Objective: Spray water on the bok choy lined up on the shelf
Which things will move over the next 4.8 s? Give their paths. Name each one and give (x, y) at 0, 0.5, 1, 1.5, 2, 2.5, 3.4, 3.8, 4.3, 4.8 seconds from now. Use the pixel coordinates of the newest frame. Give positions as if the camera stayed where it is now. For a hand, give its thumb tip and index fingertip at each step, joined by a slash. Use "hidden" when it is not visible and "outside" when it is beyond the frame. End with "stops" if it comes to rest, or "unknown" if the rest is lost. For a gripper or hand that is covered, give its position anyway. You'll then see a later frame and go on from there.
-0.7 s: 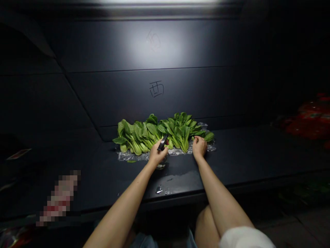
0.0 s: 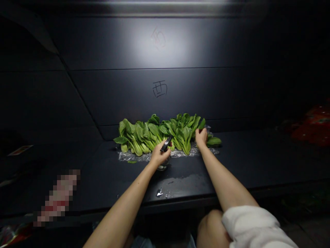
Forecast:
small bok choy: (212, 141) (212, 141) (211, 141) (201, 137) stops
left hand: (169, 150)/(171, 146) (169, 148)/(171, 145) (169, 148)/(170, 144) (169, 148)/(171, 144) (171, 148)/(173, 145) (174, 150)/(175, 146) (174, 149)/(175, 146) (172, 150)/(173, 146) (172, 150)/(174, 146) (175, 149)/(176, 146)

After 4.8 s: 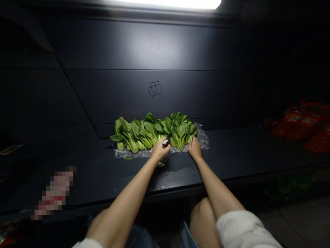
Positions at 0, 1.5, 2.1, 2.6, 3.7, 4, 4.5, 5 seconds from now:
clear spray bottle with black nozzle: (163, 153) (162, 152) (162, 153) (161, 152) (157, 153) (154, 153) (153, 153) (150, 153)
left hand: (170, 145)/(170, 143) (168, 149)/(171, 143) (169, 148)/(171, 144) (167, 147)/(169, 143) (162, 147)/(163, 143) (158, 146)/(157, 141) (156, 145)/(156, 141) (152, 146)/(152, 140)
right hand: (191, 142)/(191, 135) (190, 142)/(190, 136) (189, 141)/(190, 136) (189, 140)/(191, 135) (176, 143)/(184, 135) (173, 141)/(183, 133) (172, 143)/(181, 133) (170, 143)/(179, 132)

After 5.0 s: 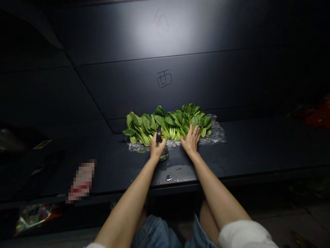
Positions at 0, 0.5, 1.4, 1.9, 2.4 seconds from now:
clear spray bottle with black nozzle: (162, 147) (163, 147) (155, 146) (151, 148) (150, 148)
left hand: (164, 139)/(163, 134) (164, 140)/(164, 135) (157, 139)/(156, 134) (153, 138)/(153, 134) (152, 139)/(152, 134)
right hand: (182, 136)/(191, 125) (179, 136)/(187, 125) (177, 138)/(179, 127) stops

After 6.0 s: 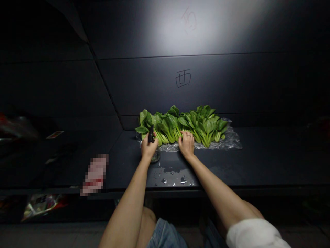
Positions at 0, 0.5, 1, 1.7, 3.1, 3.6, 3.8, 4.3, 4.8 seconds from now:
clear spray bottle with black nozzle: hidden hidden (166, 148) (182, 148) (178, 146) (176, 147) (174, 147) (172, 146) (168, 147)
right hand: (182, 137)/(180, 132) (182, 139)/(180, 133) (202, 139)/(200, 134) (206, 139)/(207, 135) (204, 140)/(208, 135) (203, 141)/(208, 134) (202, 140)/(207, 133) (200, 140)/(206, 132) (198, 140)/(204, 131)

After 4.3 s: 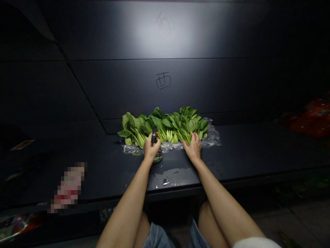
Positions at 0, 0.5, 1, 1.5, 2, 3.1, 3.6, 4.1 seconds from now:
clear spray bottle with black nozzle: (156, 148) (152, 149) (145, 151) (137, 152) (132, 153) (129, 154) (129, 154) (124, 156)
left hand: (158, 140)/(158, 135) (154, 140)/(153, 135) (147, 141)/(146, 136) (139, 142)/(139, 137) (134, 143)/(134, 137) (131, 145)/(131, 140) (130, 144)/(129, 139) (125, 144)/(124, 139)
right hand: (184, 140)/(190, 132) (181, 140)/(187, 131) (175, 142)/(179, 132) (168, 144)/(170, 134) (153, 147)/(150, 139) (144, 143)/(147, 140) (141, 145)/(140, 139) (138, 145)/(140, 139)

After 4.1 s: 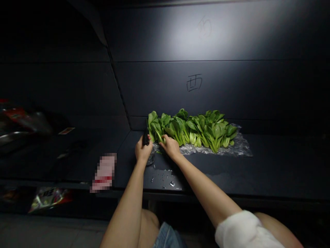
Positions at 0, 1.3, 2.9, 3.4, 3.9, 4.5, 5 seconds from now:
clear spray bottle with black nozzle: (148, 152) (146, 151) (148, 152) (150, 151) (155, 150) (157, 150) (159, 150)
left hand: (150, 141)/(149, 136) (147, 141)/(146, 136) (150, 141)/(149, 136) (152, 141)/(152, 136) (157, 141)/(157, 135) (159, 141)/(159, 135) (163, 141)/(163, 137)
right hand: (161, 143)/(162, 138) (166, 144)/(165, 138) (163, 144)/(163, 137) (168, 143)/(169, 138) (175, 143)/(173, 137) (179, 142)/(175, 135) (178, 143)/(176, 136)

